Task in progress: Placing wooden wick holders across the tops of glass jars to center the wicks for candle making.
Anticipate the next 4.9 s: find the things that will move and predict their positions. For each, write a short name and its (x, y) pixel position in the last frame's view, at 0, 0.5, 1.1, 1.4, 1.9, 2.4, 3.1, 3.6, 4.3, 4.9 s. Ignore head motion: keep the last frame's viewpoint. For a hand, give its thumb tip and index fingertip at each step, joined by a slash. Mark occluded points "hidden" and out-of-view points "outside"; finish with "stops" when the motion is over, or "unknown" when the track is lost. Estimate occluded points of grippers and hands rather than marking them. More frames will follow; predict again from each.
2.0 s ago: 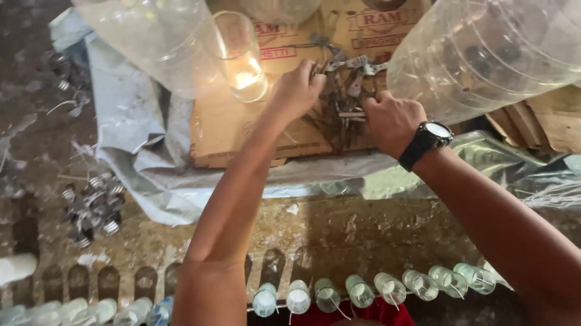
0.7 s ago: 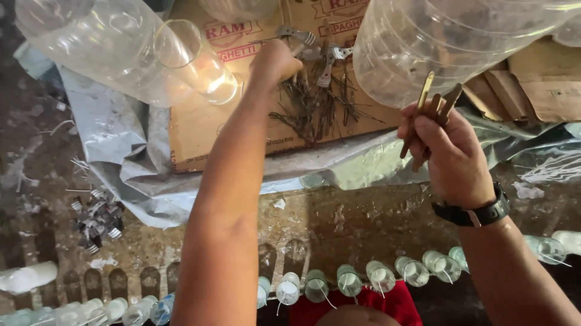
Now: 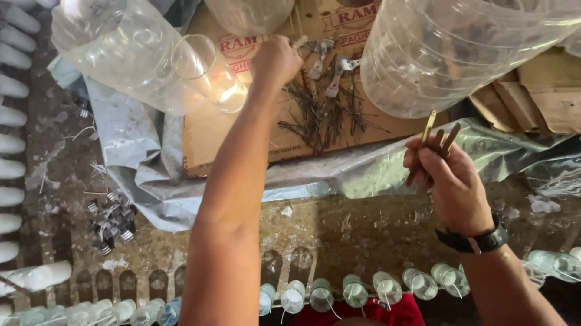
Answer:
bundle of wooden sticks: (432, 148) (444, 160) (419, 169) (390, 134) (324, 103) (340, 107) (419, 164) (413, 165) (487, 246) outside
left hand: (289, 55)/(285, 63) (321, 82)/(309, 74) (312, 78)/(307, 78) (297, 36)/(275, 44) (325, 86)/(309, 81) (306, 40)/(315, 45) (310, 32)/(313, 32) (276, 0)/(277, 2) (476, 265)/(469, 245) outside
right hand: (425, 150)/(408, 150) (438, 162)/(423, 159) (413, 172)/(398, 167) (381, 115)/(378, 124) (322, 84)/(319, 84) (342, 89)/(331, 91) (421, 161)/(402, 147) (410, 160)/(395, 153) (474, 244)/(456, 242) outside

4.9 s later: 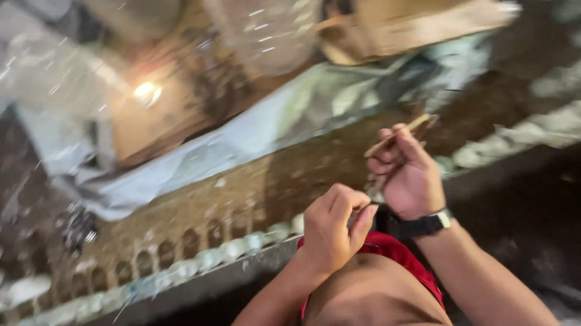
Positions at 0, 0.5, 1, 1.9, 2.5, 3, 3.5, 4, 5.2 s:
bundle of wooden sticks: (402, 140) outside outside outside outside outside outside outside outside
left hand: (370, 205)/(365, 206) outside outside outside outside outside outside outside outside
right hand: (398, 132)/(400, 133) outside outside outside outside outside outside outside outside

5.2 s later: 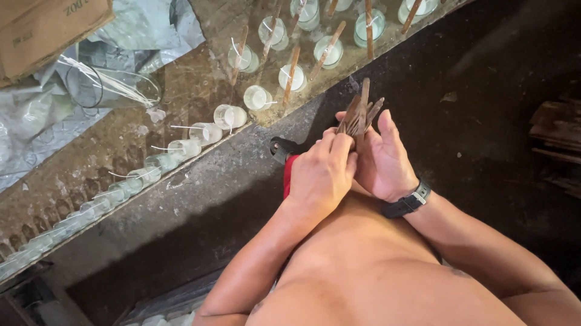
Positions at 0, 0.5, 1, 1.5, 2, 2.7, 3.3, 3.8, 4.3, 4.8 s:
bundle of wooden sticks: (360, 120) (366, 119) (370, 134) (401, 95) outside outside outside outside outside outside
flat wooden wick stick: hidden hidden hidden (356, 112) outside outside outside outside outside outside
left hand: (354, 155)/(347, 147) (352, 148)/(351, 142) (341, 113)/(365, 91) (321, 115)/(326, 109) outside outside outside outside outside outside
right hand: (385, 114)/(334, 115) (357, 132)/(357, 140) (361, 152)/(366, 162) (391, 108)/(381, 127) outside outside outside outside outside outside

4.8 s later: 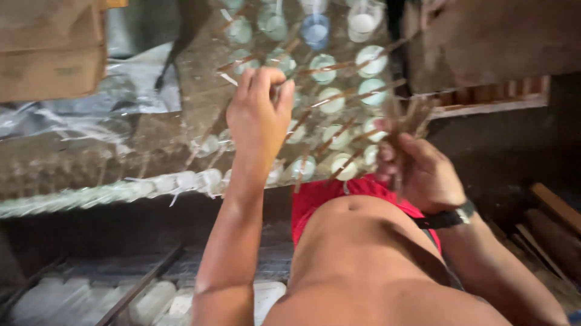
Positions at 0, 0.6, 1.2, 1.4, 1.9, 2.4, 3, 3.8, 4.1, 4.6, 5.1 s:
bundle of wooden sticks: (406, 134) (394, 143) (401, 143) (396, 148) (385, 153) (413, 137) (437, 142) (447, 142) (445, 141) (433, 135) (423, 142)
flat wooden wick stick: hidden hidden hidden (382, 142) (353, 148) (307, 107) outside outside outside (275, 8) (275, 8)
left hand: (291, 87)/(280, 85) (361, 145)/(370, 134) (372, 141)/(376, 126) (372, 142)/(370, 133) (339, 157)/(335, 154) (287, 122)/(295, 126) (262, 8)/(257, 2) (255, 24)/(253, 19) (255, 35)/(249, 28) (264, 29)/(256, 20) (372, 128)/(375, 126)
right hand: (402, 134)/(381, 136) (382, 152)/(374, 151) (387, 160)/(387, 163) (383, 165)/(387, 176) (384, 161)/(383, 149) (403, 146)/(397, 130) (424, 152)/(418, 137) (434, 149)/(427, 133) (430, 146)/(424, 131) (418, 157)/(408, 138) (409, 158)/(395, 141)

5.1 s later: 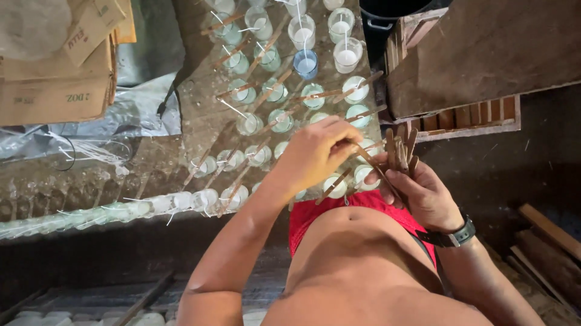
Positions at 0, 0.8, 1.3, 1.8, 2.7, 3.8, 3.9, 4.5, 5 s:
bundle of wooden sticks: (400, 158) (440, 167) (461, 169) (466, 165) (352, 54) (299, 43) (300, 42) (304, 41) (328, 35)
dark wooden wick stick: (371, 163) (324, 79) (300, 38) (309, 30) (294, 36) (274, 39) (277, 40) (283, 41) (294, 49)
left hand: (354, 146)/(357, 144) (324, 134)/(328, 128) (294, 43)/(293, 41) (295, 43)/(293, 40) (285, 56)/(281, 50) (271, 60)/(263, 57) (273, 61)/(264, 57) (278, 60)/(270, 57) (286, 63)/(280, 60)
right hand: (389, 173)/(376, 158) (423, 160)/(417, 155) (445, 166)/(437, 150) (450, 163)/(443, 147) (332, 64)/(320, 69) (287, 56)/(276, 48) (289, 57)/(278, 48) (291, 55)/(282, 48) (306, 50)/(310, 36)

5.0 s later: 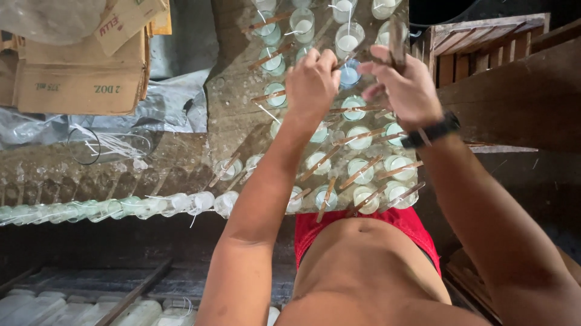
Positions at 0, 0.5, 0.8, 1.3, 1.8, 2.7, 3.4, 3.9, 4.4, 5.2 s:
bundle of wooden sticks: (398, 53) (440, 145) (449, 173) (472, 202) (492, 197) (546, 193) (548, 191) (525, 191) stops
dark wooden wick stick: (348, 59) (355, 70) (364, 66) (395, 83) (395, 83) hidden hidden hidden hidden hidden
flat wooden wick stick: hidden hidden hidden (460, 196) (461, 205) (415, 40) (407, 40) (414, 35) (411, 41) (410, 65)
left hand: (335, 72)/(330, 68) (332, 74)/(333, 72) (349, 75)/(346, 66) (466, 178)/(483, 162) (453, 199)/(451, 197) (391, 62)/(385, 58) (387, 61)/(378, 58) (387, 49)/(381, 60) (382, 49)/(384, 61) (392, 76)/(392, 82)
right hand: (373, 67)/(374, 50) (423, 160)/(402, 136) (445, 182)/(411, 155) (461, 211)/(437, 196) (476, 209)/(459, 197) (527, 198)/(509, 189) (530, 195)/(511, 186) (508, 199)/(491, 188) stops

